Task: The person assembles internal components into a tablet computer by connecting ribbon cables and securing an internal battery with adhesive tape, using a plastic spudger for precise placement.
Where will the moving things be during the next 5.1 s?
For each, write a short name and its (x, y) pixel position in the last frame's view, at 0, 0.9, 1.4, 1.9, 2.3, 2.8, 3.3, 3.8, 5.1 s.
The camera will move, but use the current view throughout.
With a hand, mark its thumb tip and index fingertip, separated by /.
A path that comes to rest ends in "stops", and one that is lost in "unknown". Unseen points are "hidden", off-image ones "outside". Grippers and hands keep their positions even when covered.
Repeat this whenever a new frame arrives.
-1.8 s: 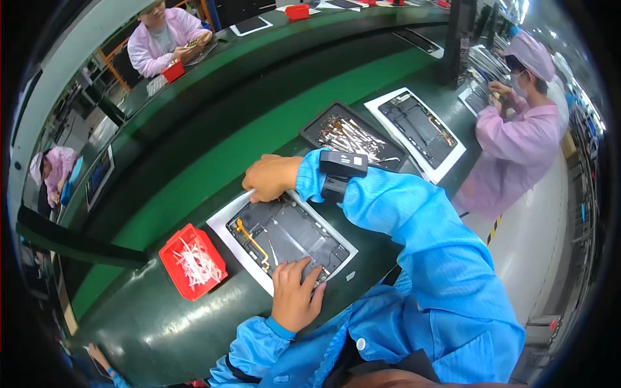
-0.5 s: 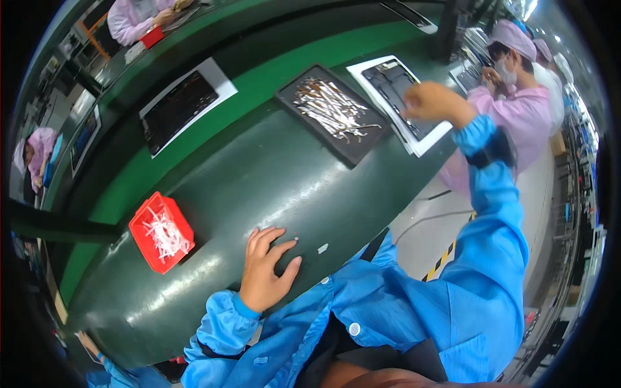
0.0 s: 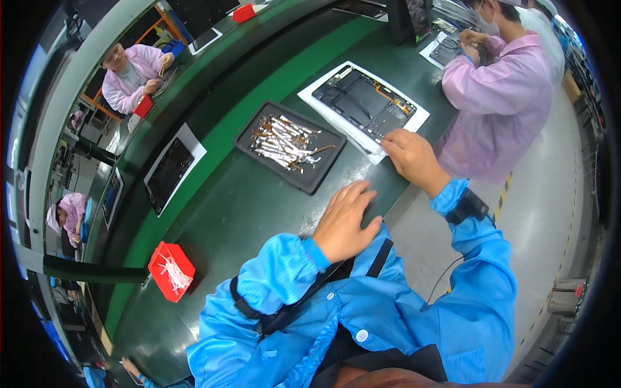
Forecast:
open tablet chassis on white sheet: (364, 103) (353, 82) (323, 103) (222, 238) (252, 257) (251, 248) (248, 241) stops
thin brown ribbon cable: hidden hidden hidden hidden hidden hidden hidden (244, 172) (231, 246)
left hand: (376, 219)/(373, 193) (383, 180)/(374, 161) (346, 151)/(312, 122) (213, 250)/(218, 236) (240, 278)/(246, 263) (249, 277)/(249, 259) (250, 295)/(231, 269) (234, 275)/(242, 262) (236, 266)/(240, 260)
right hand: (390, 152)/(385, 144) (389, 110)/(388, 95) (362, 74)/(367, 64) (253, 197)/(260, 162) (268, 231)/(259, 213) (289, 145)/(292, 136) (299, 136)/(304, 132) (264, 176)/(265, 172) (268, 276)/(252, 274)

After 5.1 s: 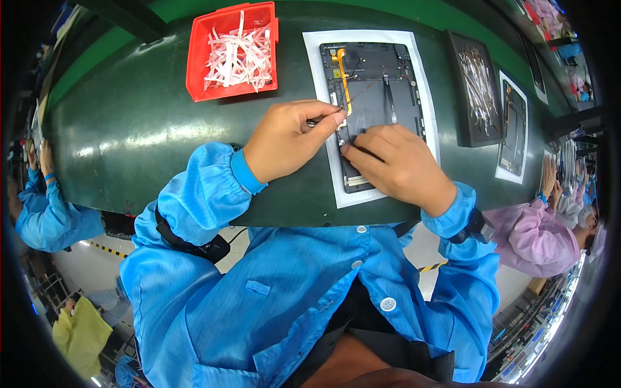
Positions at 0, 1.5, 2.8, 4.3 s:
thin brown ribbon cable: (357, 97) (370, 112) (344, 129) (371, 100)
left hand: (339, 122)/(340, 118) (327, 134)/(339, 120) (316, 100)/(332, 111) (340, 147)/(343, 143)
right hand: (364, 167)/(351, 149) (344, 125)/(342, 131) (345, 146)/(342, 123) (343, 141)/(343, 132)

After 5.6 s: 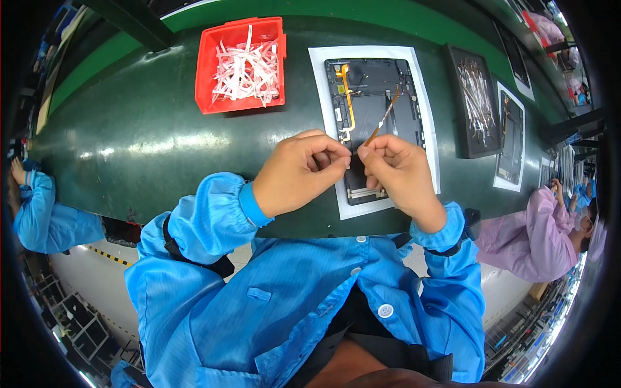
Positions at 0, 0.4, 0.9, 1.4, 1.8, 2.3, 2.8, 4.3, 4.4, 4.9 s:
thin brown ribbon cable: (383, 118) (373, 128) (372, 131) (369, 132) (369, 132) (368, 132) (362, 133) (317, 182) (317, 180) (342, 167)
white adhesive backing strip: hidden hidden hidden hidden hidden hidden hidden (309, 187) (307, 188) (347, 162)
left hand: (341, 167)/(343, 164) (330, 188)/(331, 170) (333, 189)/(334, 168) (334, 186)/(333, 167) (336, 182)/(334, 166) (326, 197)/(333, 184) (329, 194)/(331, 186) (327, 177)/(323, 185) (326, 178)/(323, 186) (330, 181)/(335, 175)
right hand: (358, 153)/(357, 154) (357, 160)/(354, 166) (357, 163)/(355, 171) (357, 167)/(354, 173) (356, 166)/(352, 173) (356, 166)/(351, 173) (355, 165)/(351, 172) (353, 177)/(352, 160) (352, 173)/(351, 153) (346, 182)/(345, 172)

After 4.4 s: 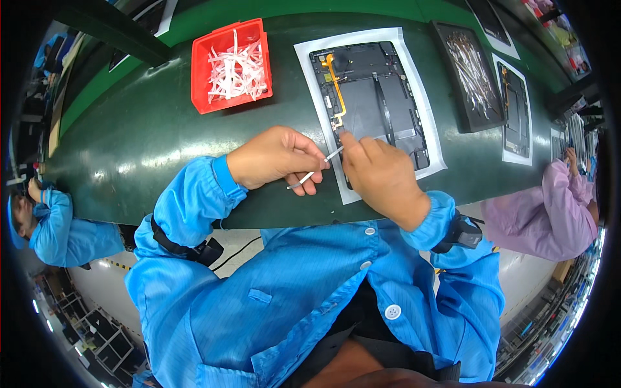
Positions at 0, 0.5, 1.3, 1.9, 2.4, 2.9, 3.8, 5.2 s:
thin brown ribbon cable: (316, 169) (340, 154) (351, 156) (345, 143) (353, 129) (354, 126) stops
white adhesive backing strip: (308, 177) (344, 148) (256, 64) hidden hidden hidden hidden hidden
left hand: (324, 165)/(324, 174) (329, 169)/(334, 162) (340, 171)/(342, 163) (342, 155)/(343, 158) (340, 199)/(350, 172) (342, 203)/(350, 173) (348, 202)/(350, 172) (351, 202)/(352, 175)
right hand: (352, 159)/(347, 139) (345, 167)/(343, 157) (262, 73)/(266, 65) (355, 150)/(350, 137) (356, 134)/(359, 125) (356, 137)/(359, 127) (357, 137)/(360, 125) (359, 116)/(365, 108)

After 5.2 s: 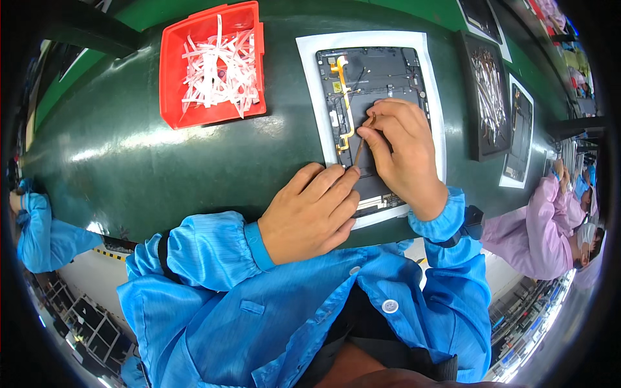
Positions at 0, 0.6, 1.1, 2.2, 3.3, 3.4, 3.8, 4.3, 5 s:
thin brown ribbon cable: (362, 141) (365, 131) (362, 131) (362, 136) (361, 135) (359, 132) (356, 148) (348, 153) (356, 149)
left hand: (346, 223)/(350, 198) (344, 224)/(349, 198) (341, 220)/(332, 190) (342, 218)/(332, 189) (341, 214)/(336, 185) (340, 212)/(339, 181) (332, 154)/(335, 153) (344, 151)/(344, 155) (348, 154)/(348, 154)
right hand: (364, 131)/(374, 126) (364, 140)/(372, 114) (351, 169)/(370, 112) (356, 171)/(366, 116) (373, 111)/(380, 83) (368, 111)/(371, 88) (364, 134)/(371, 106) (361, 158)/(358, 156) (360, 157)/(356, 139)

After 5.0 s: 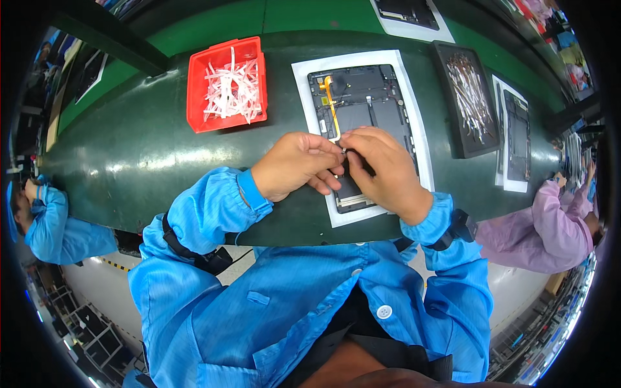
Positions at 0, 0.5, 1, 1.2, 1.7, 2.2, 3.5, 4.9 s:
thin brown ribbon cable: (344, 153) (346, 147) (348, 145) (353, 151) (348, 142) (351, 132) (352, 130) (339, 126)
white adhesive backing strip: hidden (345, 142) (360, 108) (330, 75) (196, 165) stops
left hand: (339, 158)/(341, 161) (339, 162)/(340, 156) (339, 161)/(340, 154) (344, 161)/(344, 153) (344, 146)/(345, 150) (342, 187)/(346, 169) (337, 192)/(349, 168) (331, 211)/(339, 177)
right hand: (349, 160)/(341, 142) (351, 160)/(352, 151) (376, 103)/(377, 102) (337, 82)/(341, 78) (354, 145)/(337, 117) (356, 117)/(359, 109) (357, 118)/(359, 109) (364, 114)/(364, 97)

